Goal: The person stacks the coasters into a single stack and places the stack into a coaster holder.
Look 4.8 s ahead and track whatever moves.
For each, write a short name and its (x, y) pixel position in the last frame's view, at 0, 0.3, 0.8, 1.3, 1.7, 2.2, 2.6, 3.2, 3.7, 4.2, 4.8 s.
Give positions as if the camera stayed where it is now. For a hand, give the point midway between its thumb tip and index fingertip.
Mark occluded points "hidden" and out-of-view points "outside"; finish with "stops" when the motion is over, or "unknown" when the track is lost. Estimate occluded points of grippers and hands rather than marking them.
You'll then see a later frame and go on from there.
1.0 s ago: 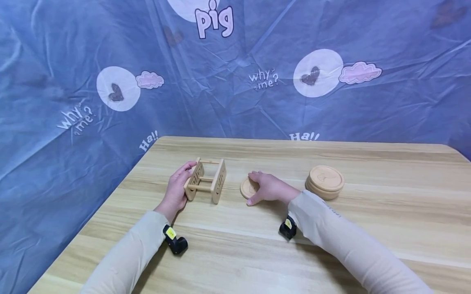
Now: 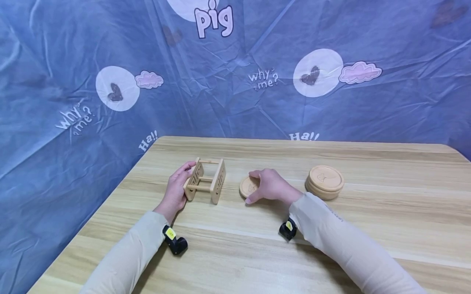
round wooden coaster: (252, 188) (254, 185) (259, 180) (269, 175) (285, 172) (304, 170) (319, 171) (327, 174) stops
left hand: (197, 167) (197, 167) (197, 168) (197, 168) (197, 167) (197, 167) (197, 167) (197, 168) (196, 168) (193, 166) (262, 156)
right hand: (253, 189) (254, 185) (259, 180) (270, 176) (286, 172) (305, 170) (319, 171) (328, 174) (326, 173) (339, 175) (347, 186)

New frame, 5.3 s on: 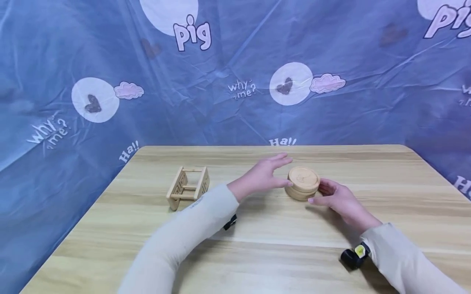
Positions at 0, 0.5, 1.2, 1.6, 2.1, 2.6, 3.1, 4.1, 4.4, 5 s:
round wooden coaster: (304, 177) (304, 177) (304, 178) (303, 178) (302, 177) (298, 177) (294, 178) (283, 177) stops
stack of wooden coasters: (302, 185) (302, 185) (301, 184) (301, 183) (300, 182) (298, 181) (295, 182) (293, 181) (292, 180) (292, 177)
left hand: (298, 172) (310, 172) (310, 175) (310, 175) (308, 175) (304, 175) (300, 178) (290, 179) (289, 179) (286, 177)
right hand: (317, 190) (314, 190) (309, 190) (308, 188) (306, 189) (305, 188) (301, 188) (298, 184) (299, 182) (297, 177)

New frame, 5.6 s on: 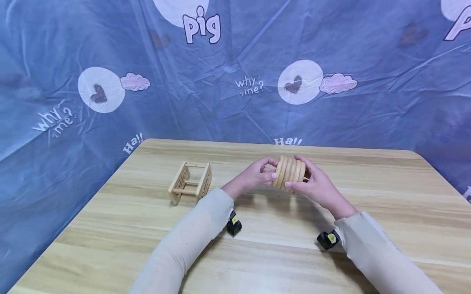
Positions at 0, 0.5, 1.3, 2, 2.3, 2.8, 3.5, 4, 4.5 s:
round wooden coaster: (280, 171) (263, 167) (215, 164) (181, 166) (176, 167) (173, 168) (176, 168) (181, 175) (181, 175)
stack of wooden coasters: (291, 174) (275, 169) (228, 164) (194, 167) (188, 168) (186, 168) (189, 169) (191, 175) (191, 175)
left hand: (284, 173) (267, 168) (220, 162) (187, 164) (181, 166) (177, 166) (181, 167) (187, 168) (188, 169)
right hand: (297, 169) (279, 164) (230, 163) (197, 164) (191, 166) (188, 167) (191, 168) stops

